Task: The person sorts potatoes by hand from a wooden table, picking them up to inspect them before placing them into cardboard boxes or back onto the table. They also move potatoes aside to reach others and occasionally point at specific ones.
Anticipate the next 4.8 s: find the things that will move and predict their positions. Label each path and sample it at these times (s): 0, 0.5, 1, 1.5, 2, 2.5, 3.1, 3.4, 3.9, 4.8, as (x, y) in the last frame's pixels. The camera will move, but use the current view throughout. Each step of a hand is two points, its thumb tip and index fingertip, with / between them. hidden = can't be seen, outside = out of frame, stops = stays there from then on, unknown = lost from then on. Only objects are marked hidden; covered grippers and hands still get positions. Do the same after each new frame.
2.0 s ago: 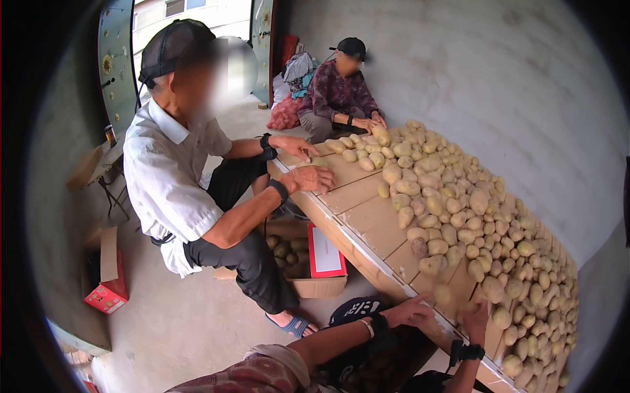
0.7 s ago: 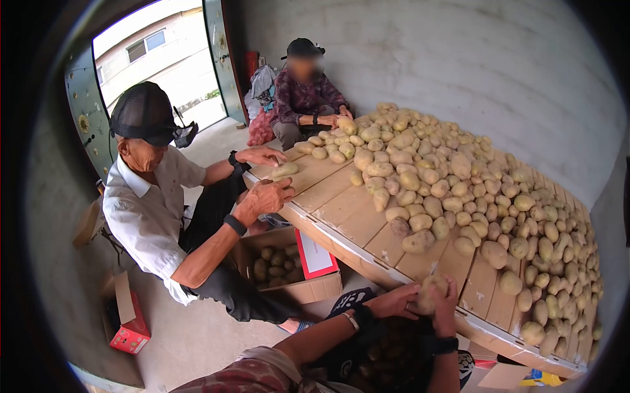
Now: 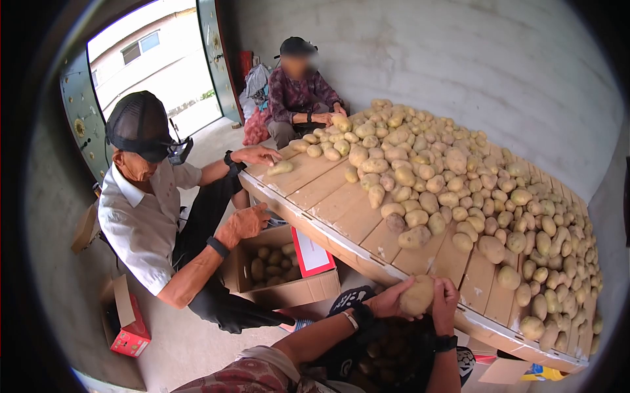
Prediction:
large tan potato with a dark spot: (416, 296) (406, 279) (409, 282) (404, 285) (401, 280) stops
small oval yellow potato: (463, 242) (463, 242) (463, 242) (463, 242) (460, 241) (459, 235) (448, 267) (437, 297) (446, 294) (445, 292)
left hand: (412, 277)/(430, 294) (393, 262)/(415, 272) (398, 269)/(416, 277) (397, 269)/(416, 279) (398, 268)/(412, 273) (393, 264)/(407, 270) (394, 267)/(408, 275) (393, 265)/(410, 273) stops
right hand: (438, 281)/(432, 280) (418, 290)/(423, 277) (422, 289)/(425, 281) (420, 293)/(422, 289) (456, 254)/(466, 239) (456, 245)/(462, 231) (460, 266)/(456, 257) (453, 285)/(440, 285) (463, 282)/(447, 284) (456, 283)/(448, 280)

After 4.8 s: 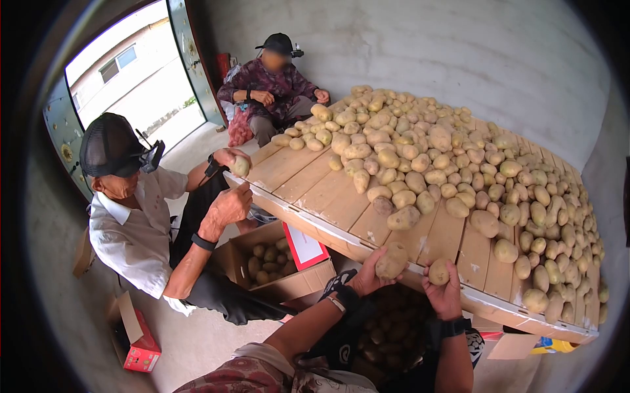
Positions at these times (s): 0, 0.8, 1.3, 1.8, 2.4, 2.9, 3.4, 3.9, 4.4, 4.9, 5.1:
small oval yellow potato: (439, 272) (434, 271) (437, 272) (444, 268) (453, 274) (448, 270) (448, 274) (441, 273) (444, 277) stops
right hand: (449, 262)/(441, 260) (446, 264)/(439, 260) (453, 260)/(440, 261) (468, 257)/(452, 257) (470, 260)/(453, 262) (467, 258)/(451, 257) (462, 261)/(449, 262) (459, 264)/(446, 260) stops

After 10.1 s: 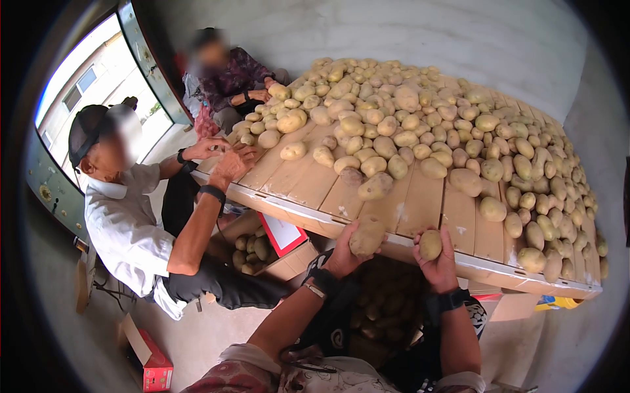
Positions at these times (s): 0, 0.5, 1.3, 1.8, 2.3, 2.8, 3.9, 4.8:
small oval yellow potato: (430, 245) (443, 243) (433, 243) (427, 244) (428, 241) (426, 241) (429, 252) hidden
right hand: (446, 226)/(430, 228) (456, 227)/(438, 222) (446, 227)/(430, 225) (443, 226)/(425, 229) (444, 226)/(428, 226) (441, 229)/(425, 229) (440, 237)/(425, 237) (417, 239)/(405, 237)

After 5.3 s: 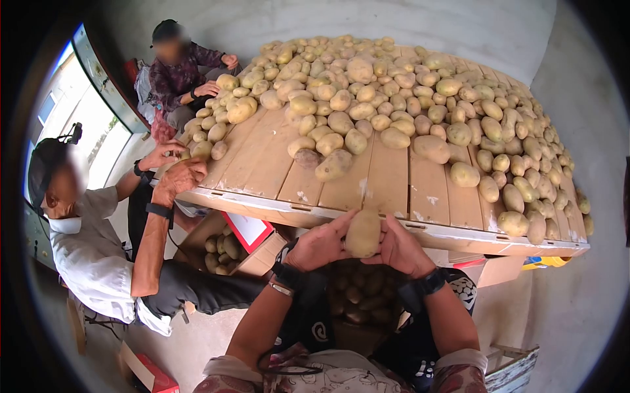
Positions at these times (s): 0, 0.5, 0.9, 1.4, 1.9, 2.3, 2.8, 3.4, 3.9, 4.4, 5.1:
large tan potato with a dark spot: (363, 234) (398, 231) (401, 230) (387, 230) (360, 245) (356, 241) (353, 224) (362, 234) (365, 234) (372, 228) (380, 226)
left hand: (328, 220)/(359, 211) (323, 212)/(341, 214) (326, 215)/(319, 233) (337, 213)/(355, 233) (348, 221)/(372, 232) (344, 218)/(369, 228) (327, 209)/(357, 209) (343, 221)/(361, 217) (347, 225)/(363, 217) (342, 220)/(361, 213) (349, 223)/(367, 219)
right hand: (390, 212)/(362, 224) (415, 204)/(388, 208) (419, 204)/(391, 207) (404, 205)/(382, 208) (361, 231)/(356, 219) (383, 211)/(366, 211) (380, 217)/(370, 209) (362, 237)/(363, 208) (377, 218)/(366, 211) (386, 210)/(370, 209) (385, 214)/(376, 201)

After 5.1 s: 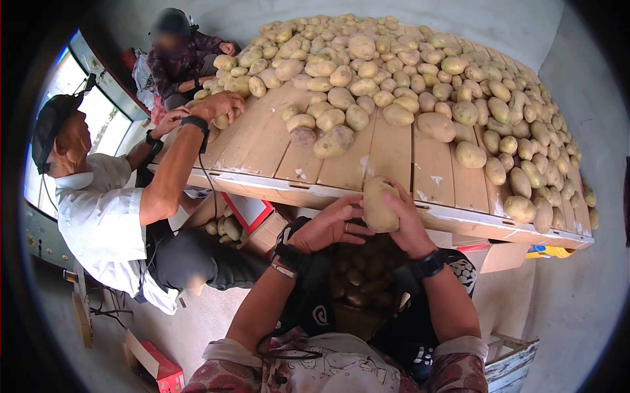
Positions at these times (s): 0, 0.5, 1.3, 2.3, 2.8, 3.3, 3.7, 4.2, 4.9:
large tan potato with a dark spot: (381, 205) (357, 214) (361, 234) hidden hidden hidden hidden hidden hidden
large oblong pinkish potato: (436, 127) (436, 127) (436, 127) (436, 127) (428, 126) (391, 163) (406, 171) (397, 173) (369, 168)
left hand: (347, 201)/(367, 198) (347, 206)/(367, 203) (354, 226)/(373, 208) (327, 145)/(327, 140) (322, 140)/(325, 137) (364, 153)/(386, 150) (394, 159)/(399, 145) (387, 160)/(399, 159) (355, 146)/(379, 151)
right hand: (386, 193)/(377, 179) (366, 208)/(362, 187) (373, 217)/(363, 204) (433, 112)/(441, 107) (419, 135)/(434, 121) (397, 153)/(385, 142) (430, 149)/(409, 143) (406, 154)/(407, 140) (471, 147)/(482, 139)

